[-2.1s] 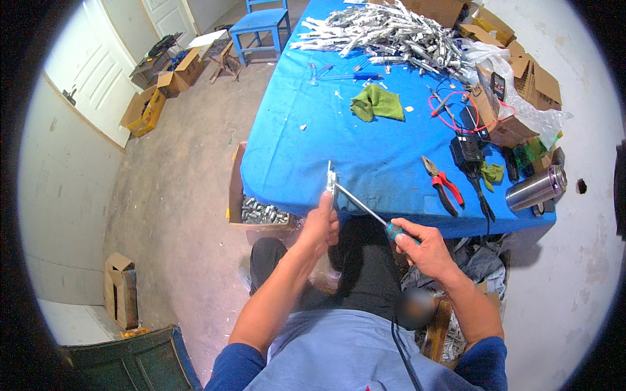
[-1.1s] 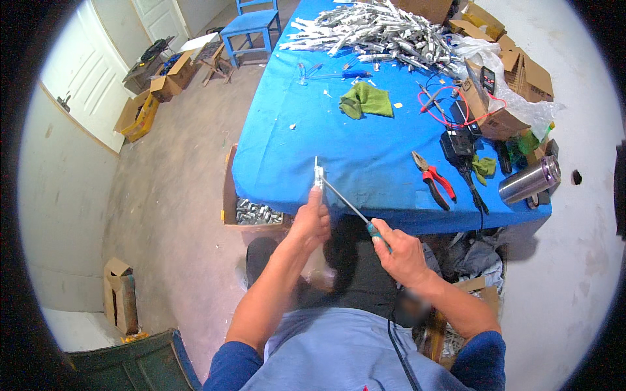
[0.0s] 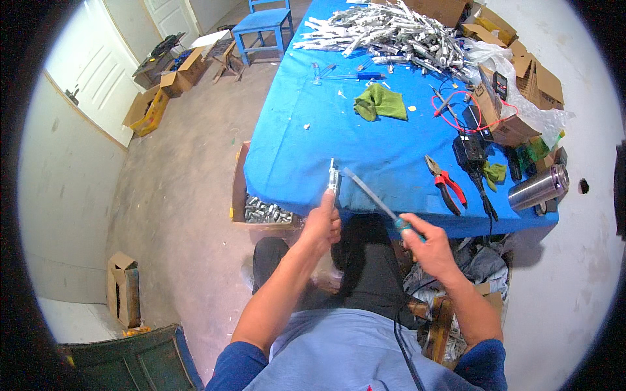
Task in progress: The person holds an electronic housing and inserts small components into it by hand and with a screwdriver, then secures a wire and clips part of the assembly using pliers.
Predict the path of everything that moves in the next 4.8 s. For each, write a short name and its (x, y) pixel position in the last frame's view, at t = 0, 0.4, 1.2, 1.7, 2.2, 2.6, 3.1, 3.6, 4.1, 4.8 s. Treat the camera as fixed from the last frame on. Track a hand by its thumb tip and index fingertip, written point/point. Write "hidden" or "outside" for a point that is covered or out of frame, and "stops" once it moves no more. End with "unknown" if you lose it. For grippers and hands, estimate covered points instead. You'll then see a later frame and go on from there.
silver and white electronic housing: (334, 184) (341, 189) (345, 196) (345, 195) (343, 196) (344, 195) (349, 206) (341, 203) (342, 198) (338, 217)
teal-handled screwdriver: (389, 213) (389, 217) (404, 226) (405, 225) (425, 220) (465, 259) (469, 346) (434, 262) (393, 237) (402, 158)
thin silver strip: (333, 170) (350, 173) (359, 184) (361, 181) (399, 164) (458, 201) hidden hidden hidden hidden
left hand: (329, 188)/(325, 218) (342, 195)/(332, 220) (331, 199)/(334, 223) (332, 199)/(336, 223) (329, 201)/(335, 225) (329, 199)/(334, 224) (334, 209)/(334, 233) (327, 207)/(329, 232) (328, 202)/(331, 226) (324, 224)/(327, 248)
right hand: (406, 233)/(404, 217) (407, 238)/(404, 223) (421, 250)/(418, 234) (423, 246)/(418, 232) (434, 250)/(434, 232) (461, 286)/(466, 271) (478, 341)/(479, 337) (436, 289)/(440, 273) (408, 267)/(410, 250) (385, 193)/(398, 184)

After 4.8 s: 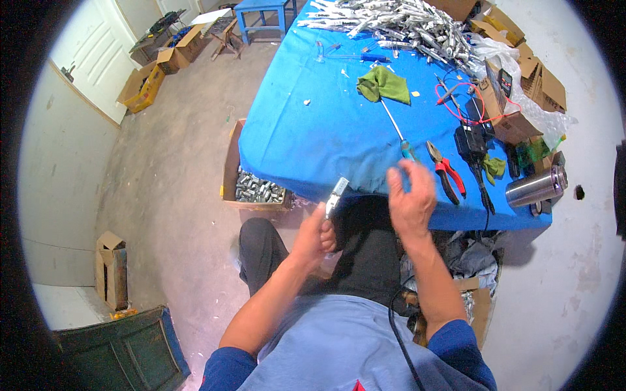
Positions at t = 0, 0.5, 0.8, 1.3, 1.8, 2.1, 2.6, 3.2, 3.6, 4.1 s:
silver and white electronic housing: (335, 196) (372, 221) (371, 269) (374, 282) (367, 294) (364, 279) (365, 286) (360, 294) (358, 295) (346, 297)
left hand: (320, 203)/(322, 229) (352, 239)/(351, 263) (339, 250)/(341, 274) (372, 283)/(362, 297) (365, 290)/(355, 308) (357, 270)/(351, 291) (364, 287)/(353, 300) (371, 304)/(357, 308) (366, 303)/(355, 304) (350, 303)/(342, 302)
right hand: (386, 174)/(400, 166) (362, 233)/(360, 233) (376, 280)/(378, 273) (374, 290)/(382, 281) (373, 297)/(371, 286) (368, 284)/(369, 274) (374, 290)/(373, 282) (380, 295)/(378, 288) (373, 301)/(372, 293) (360, 303)/(356, 289)

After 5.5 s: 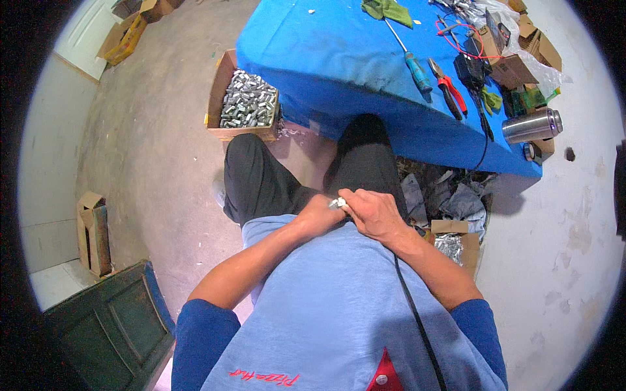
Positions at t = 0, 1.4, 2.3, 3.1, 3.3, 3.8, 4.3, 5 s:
silver and white electronic housing: (337, 203) (340, 195) (351, 194) (359, 203) (353, 204) stops
left hand: (352, 209)/(340, 220) (355, 204)/(348, 209) (363, 203)/(354, 213) (367, 210)/(354, 217) (361, 211)/(352, 214) (368, 209)/(352, 220) (367, 214)/(354, 219) (369, 212)/(359, 217)
right hand: (350, 207)/(347, 197) (353, 196)/(352, 189) (363, 197)/(363, 182) (372, 211)/(374, 195) (365, 203)/(365, 196) (465, 237)/(462, 236) (420, 215)/(419, 207) (366, 192)/(358, 193)

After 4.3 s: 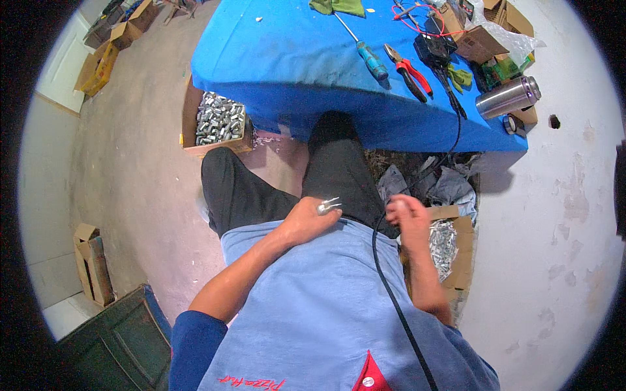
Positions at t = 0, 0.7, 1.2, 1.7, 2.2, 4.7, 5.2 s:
silver and white electronic housing: (327, 206) (321, 205) (320, 200) (316, 198) (313, 196) (313, 188) (313, 189)
red and black pliers: (406, 69) (406, 69) (406, 69) (406, 69) (420, 74) (340, 195) (339, 196)
left hand: (338, 213)/(327, 220) (338, 211)/(330, 217) (334, 205)/(326, 214) (330, 204)/(319, 216) (322, 200)/(314, 211) (317, 195)/(307, 198) (318, 195)/(307, 197)
right hand: (397, 206)/(395, 199) (332, 191)/(325, 193) (334, 186)/(326, 187) (403, 99)/(419, 83) (422, 78)/(422, 86) (367, 209)/(362, 184) (359, 219)/(359, 194)

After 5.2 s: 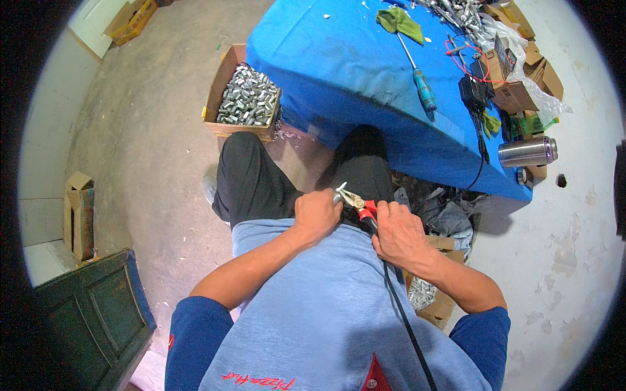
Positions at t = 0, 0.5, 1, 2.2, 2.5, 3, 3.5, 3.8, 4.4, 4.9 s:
red and black pliers: (367, 209) (369, 214) (383, 210) (369, 211) (366, 211) (367, 220) (382, 213) (374, 217) (368, 211) (367, 208)
right hand: (378, 234)/(384, 211) (379, 236)/(371, 229) (389, 239)/(376, 225) (379, 236)/(388, 205) (377, 233)/(383, 214) (384, 241)/(364, 240) (393, 237)/(387, 221) (383, 240)/(388, 212) (379, 236)/(386, 203) (378, 229)/(385, 209)

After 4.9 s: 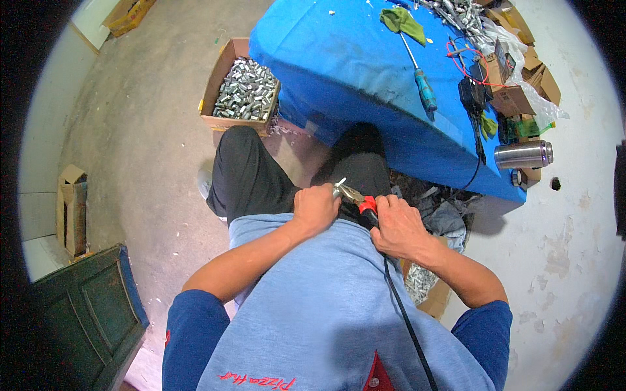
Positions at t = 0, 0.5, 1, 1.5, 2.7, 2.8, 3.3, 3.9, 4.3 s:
silver and white electronic housing: (336, 191) (333, 192) (330, 193) (338, 192) (343, 191) (343, 192) (341, 193) (341, 196) (348, 196)
red and black pliers: (367, 205) (365, 207) (362, 213) (368, 226) (375, 212) (374, 209) (372, 209) (369, 210) (379, 185)
left hand: (339, 199)/(327, 197) (338, 201)/(330, 204) (331, 201)/(327, 200) (349, 195)/(343, 201) (347, 196)/(339, 199) (344, 198)/(337, 199) (342, 201)/(337, 199) (342, 204)/(334, 204) (349, 203)/(339, 207)
right hand: (377, 226)/(384, 207) (376, 231)/(380, 204) (376, 238)/(369, 216) (390, 247)/(363, 242) (388, 235)/(387, 206) (386, 233)/(387, 202) (382, 234)/(375, 210) (374, 233)/(373, 218) (387, 204)/(388, 187)

